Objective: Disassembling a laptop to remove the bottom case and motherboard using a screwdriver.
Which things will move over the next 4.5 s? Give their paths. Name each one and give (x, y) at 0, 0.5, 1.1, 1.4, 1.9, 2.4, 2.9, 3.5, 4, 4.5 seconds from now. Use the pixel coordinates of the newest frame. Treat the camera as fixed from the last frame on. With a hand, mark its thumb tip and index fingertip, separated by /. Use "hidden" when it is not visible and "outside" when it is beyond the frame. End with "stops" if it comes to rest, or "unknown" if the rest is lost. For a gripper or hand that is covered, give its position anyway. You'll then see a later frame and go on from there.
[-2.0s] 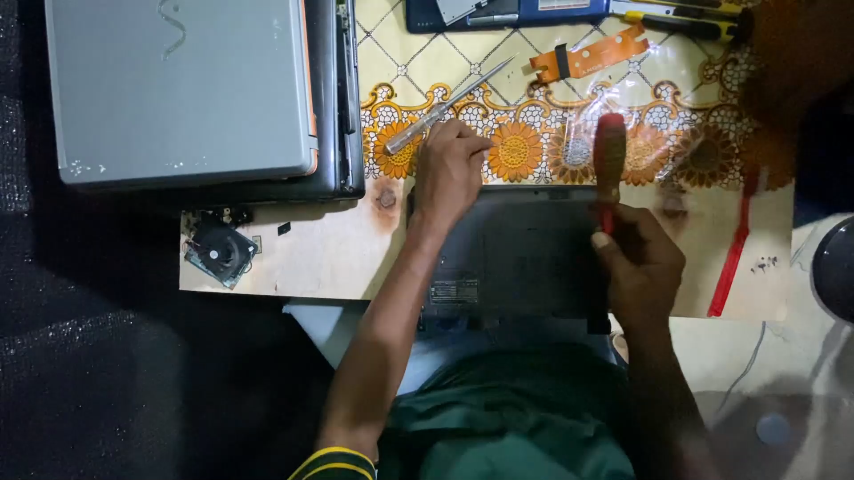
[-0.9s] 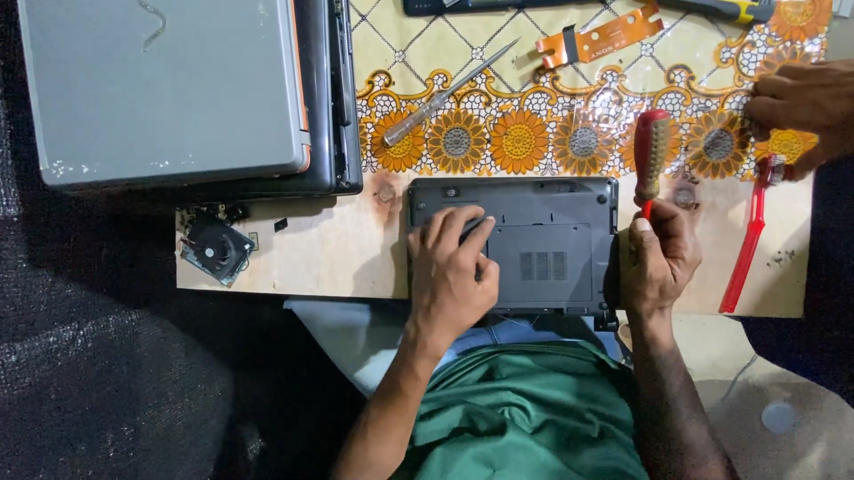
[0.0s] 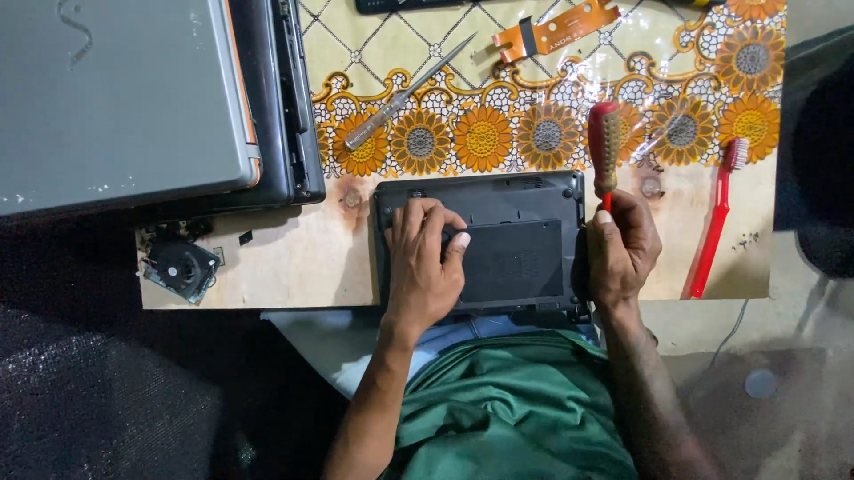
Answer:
drive bay cover, black with metallic underside: (511, 261) (488, 233) (383, 27) (416, 42) (398, 54) (393, 62) stops
left hand: (462, 234)/(464, 234) (422, 218)/(423, 212) (375, 110)/(356, 91) (381, 82)/(389, 69) (366, 109)/(377, 97) (438, 242)/(451, 230) (480, 289)/(471, 254) (482, 282)/(467, 247) (477, 276)/(469, 249) (490, 281)/(475, 248)

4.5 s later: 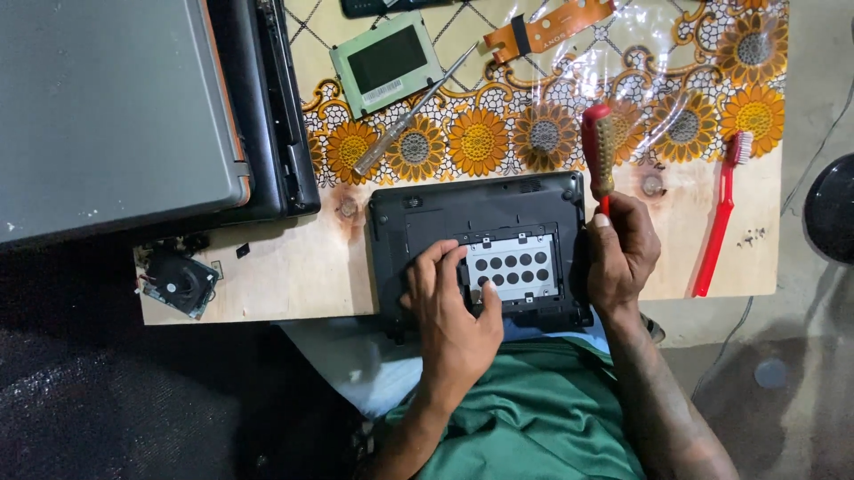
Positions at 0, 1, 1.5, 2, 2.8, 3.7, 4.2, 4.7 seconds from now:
red and tan screwdriver: (599, 168) (596, 167) (596, 166) (593, 167) (713, 201) (668, 299) (673, 301) (677, 321)
left hand: (489, 286)/(473, 252) (477, 275)/(465, 251) (471, 271)/(454, 246) (491, 308)/(471, 244) (491, 299)/(473, 236) (495, 301)/(470, 237) (541, 282)/(496, 215) (545, 284)/(507, 206)
right hand: (604, 215)/(597, 197) (603, 216)/(595, 196) (601, 216)/(595, 196) (598, 216)/(590, 198) (643, 240)/(674, 212) (582, 285)/(606, 281) (570, 288)/(590, 283) (572, 293)/(590, 295)

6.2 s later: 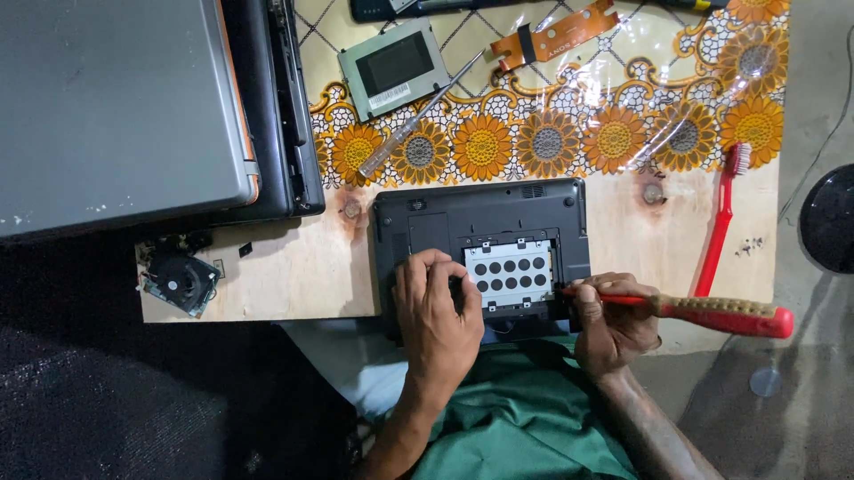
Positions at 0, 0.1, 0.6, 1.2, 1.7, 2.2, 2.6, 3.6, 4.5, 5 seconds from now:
red and tan screwdriver: (681, 308) (687, 305) (704, 305) (759, 279) (750, 274) (736, 270) (730, 273) (716, 286) (717, 223) (646, 192)
perforated metal drive caddy: (508, 275) (512, 274) (492, 278) (421, 119) (406, 66) (406, 65) (414, 63) stops
left hand: (469, 284)/(463, 276) (473, 285)/(463, 275) (474, 285)/(450, 273) (402, 147)/(384, 120) (397, 102)/(377, 75) (399, 111)/(363, 70) (437, 8)/outside (471, 10)/outside (521, 324)/(524, 297) (519, 324)/(526, 306)
right hand: (589, 292)/(607, 290) (596, 289)/(614, 287) (605, 287)/(624, 284) (658, 255)/(675, 252) (652, 250)/(668, 250) (640, 251)/(659, 249) (633, 252)/(654, 250) (623, 261)/(643, 260) (637, 251)/(658, 221) (616, 248)/(627, 221)

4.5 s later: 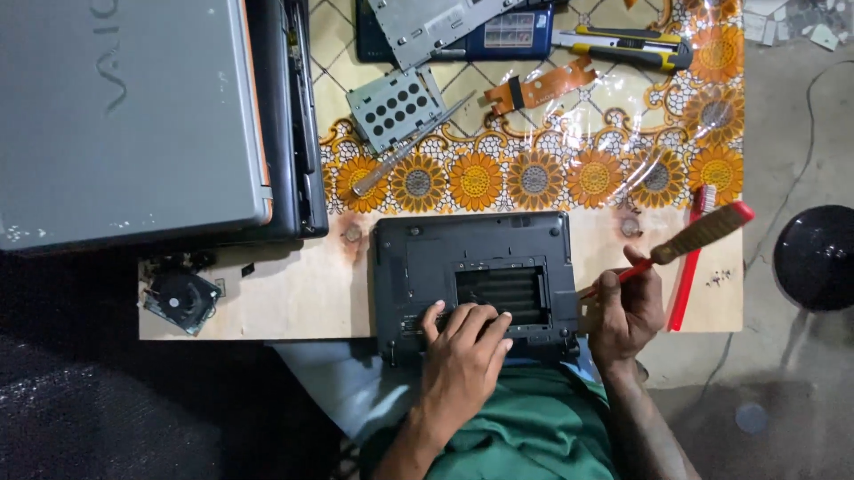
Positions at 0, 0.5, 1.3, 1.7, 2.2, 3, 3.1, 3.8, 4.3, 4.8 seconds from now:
red and tan screwdriver: (674, 248) (613, 222) (602, 223) (602, 221) (602, 221) (602, 221) (602, 221) (602, 221) (602, 221) (594, 214)
left hand: (507, 343)/(508, 317) (505, 343)/(511, 325) (459, 297)/(372, 243) (461, 299)/(380, 239) (458, 297)/(388, 236) (386, 283)/(371, 249) (387, 282)/(375, 249) (383, 279)/(369, 246) (389, 278)/(368, 249) (385, 278)/(361, 251)
right hand: (609, 275)/(627, 249) (591, 273)/(600, 249) (588, 273)/(607, 242) (588, 279)/(621, 245) (506, 311)/(547, 245) (534, 295)/(561, 246) (535, 294)/(561, 245) (538, 290)/(574, 234) (576, 262)/(609, 218) (590, 253)/(621, 205)

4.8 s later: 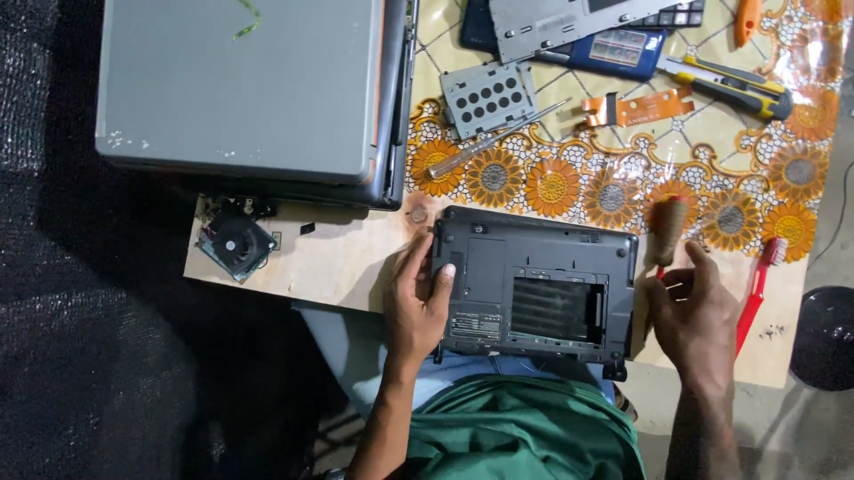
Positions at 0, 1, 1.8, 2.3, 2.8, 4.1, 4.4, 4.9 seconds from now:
red and tan screwdriver: (664, 248) (498, 215) (488, 216) (500, 224) (485, 215) (481, 224) (469, 222) (488, 216)
left hand: (450, 271)/(429, 238) (456, 290)/(418, 230) (437, 270)/(419, 228) (480, 237)/(511, 205) (516, 217)/(497, 193) (532, 261)/(493, 191) (504, 249)/(483, 194) (495, 236)/(493, 190)
right hand: (652, 286)/(693, 245) (478, 243)/(543, 191) (477, 241)/(463, 197) (506, 254)/(495, 243) (485, 249)/(485, 232) (472, 250)/(475, 240) (483, 249)/(477, 241) (481, 250)/(472, 248)

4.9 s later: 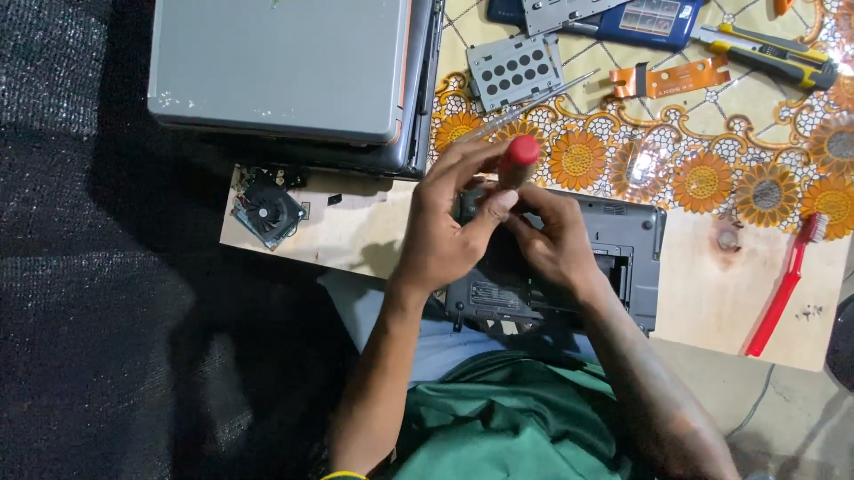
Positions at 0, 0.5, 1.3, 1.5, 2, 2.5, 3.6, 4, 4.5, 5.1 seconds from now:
red and tan screwdriver: (511, 176) (506, 175) (547, 171) (553, 175) (788, 305) (819, 327) (797, 319) (632, 245) (513, 205) (442, 187)
left hand: (518, 192)/(517, 144) (511, 198)/(512, 164) (495, 229)/(495, 208) (494, 222)/(499, 223) (520, 207)/(534, 196) (560, 157)/(567, 151) (490, 267)/(477, 213) (506, 290)/(475, 215) (498, 292)/(467, 214) (497, 290)/(465, 224)
right hand: (503, 216)/(494, 213) (508, 209)/(491, 199) (518, 205)/(506, 181) (517, 209)/(510, 191) (665, 265)/(689, 255) (736, 299)/(758, 286) (734, 294)/(751, 283) (564, 271)/(558, 266) (491, 250)/(488, 238) (470, 241)/(455, 233)

